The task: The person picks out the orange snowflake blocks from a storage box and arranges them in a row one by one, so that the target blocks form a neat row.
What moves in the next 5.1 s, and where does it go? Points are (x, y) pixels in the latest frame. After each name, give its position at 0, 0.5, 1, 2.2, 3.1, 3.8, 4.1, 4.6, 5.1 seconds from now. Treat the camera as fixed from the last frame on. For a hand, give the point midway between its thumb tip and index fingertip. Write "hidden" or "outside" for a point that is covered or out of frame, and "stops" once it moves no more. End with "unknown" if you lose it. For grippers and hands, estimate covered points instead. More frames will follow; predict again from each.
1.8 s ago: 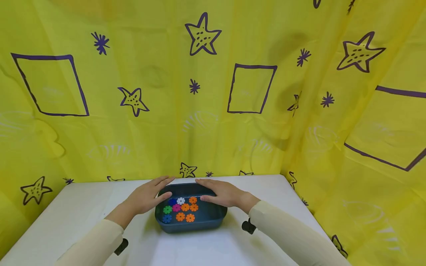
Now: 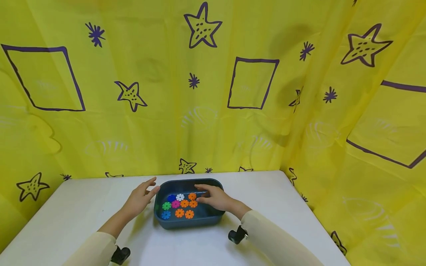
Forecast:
left hand: (160, 183) (160, 186) (160, 190) (161, 195) stops
right hand: (198, 193) (198, 196) (197, 196) (196, 200) stops

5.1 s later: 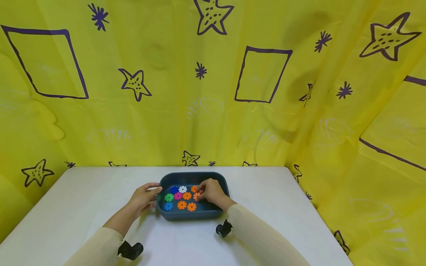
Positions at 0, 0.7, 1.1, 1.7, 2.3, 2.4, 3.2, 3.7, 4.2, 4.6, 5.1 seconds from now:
orange snowflake block: (197, 197) (198, 196) (198, 197) (200, 197) (202, 193) (202, 192) (206, 186) (210, 184) (212, 182) (216, 181) (222, 178)
right hand: (199, 197) (200, 197) (200, 197) (203, 197) (206, 192) (206, 191) (211, 185) (214, 183) (217, 181) (220, 179) (227, 177)

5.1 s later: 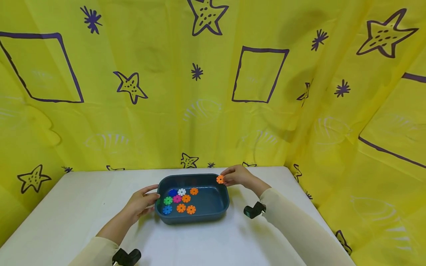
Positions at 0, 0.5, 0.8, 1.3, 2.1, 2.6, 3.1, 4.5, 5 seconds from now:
orange snowflake block: (220, 180) (223, 181) (225, 181) (228, 181) (233, 181) (235, 185) (236, 186) stops
right hand: (225, 178) (228, 179) (230, 180) (232, 180) (238, 181) (240, 184) (241, 186) (232, 175) (215, 176)

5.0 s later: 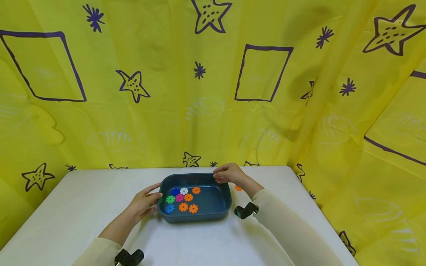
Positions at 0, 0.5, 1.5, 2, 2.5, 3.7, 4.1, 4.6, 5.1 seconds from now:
right hand: (217, 175) (204, 181) (199, 188) (198, 190) (199, 191) (199, 192) (201, 193) stops

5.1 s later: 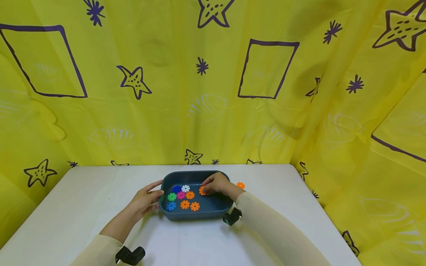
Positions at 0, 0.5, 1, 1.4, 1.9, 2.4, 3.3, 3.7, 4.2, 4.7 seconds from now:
orange snowflake block: (203, 191) (206, 187) (210, 185) (214, 183) (217, 182) (221, 181) (229, 179) (232, 179) (238, 180) (244, 180)
right hand: (206, 190) (208, 187) (213, 185) (217, 183) (221, 181) (225, 179) (232, 178) (236, 178) (241, 179) (248, 179)

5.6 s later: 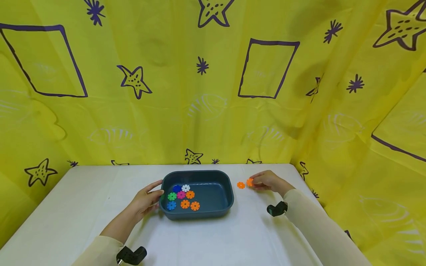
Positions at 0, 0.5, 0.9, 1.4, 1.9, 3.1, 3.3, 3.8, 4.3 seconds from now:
right hand: (254, 182) (255, 183) (255, 183) (255, 184) (250, 181) (220, 183) (216, 187) (208, 193) (202, 199)

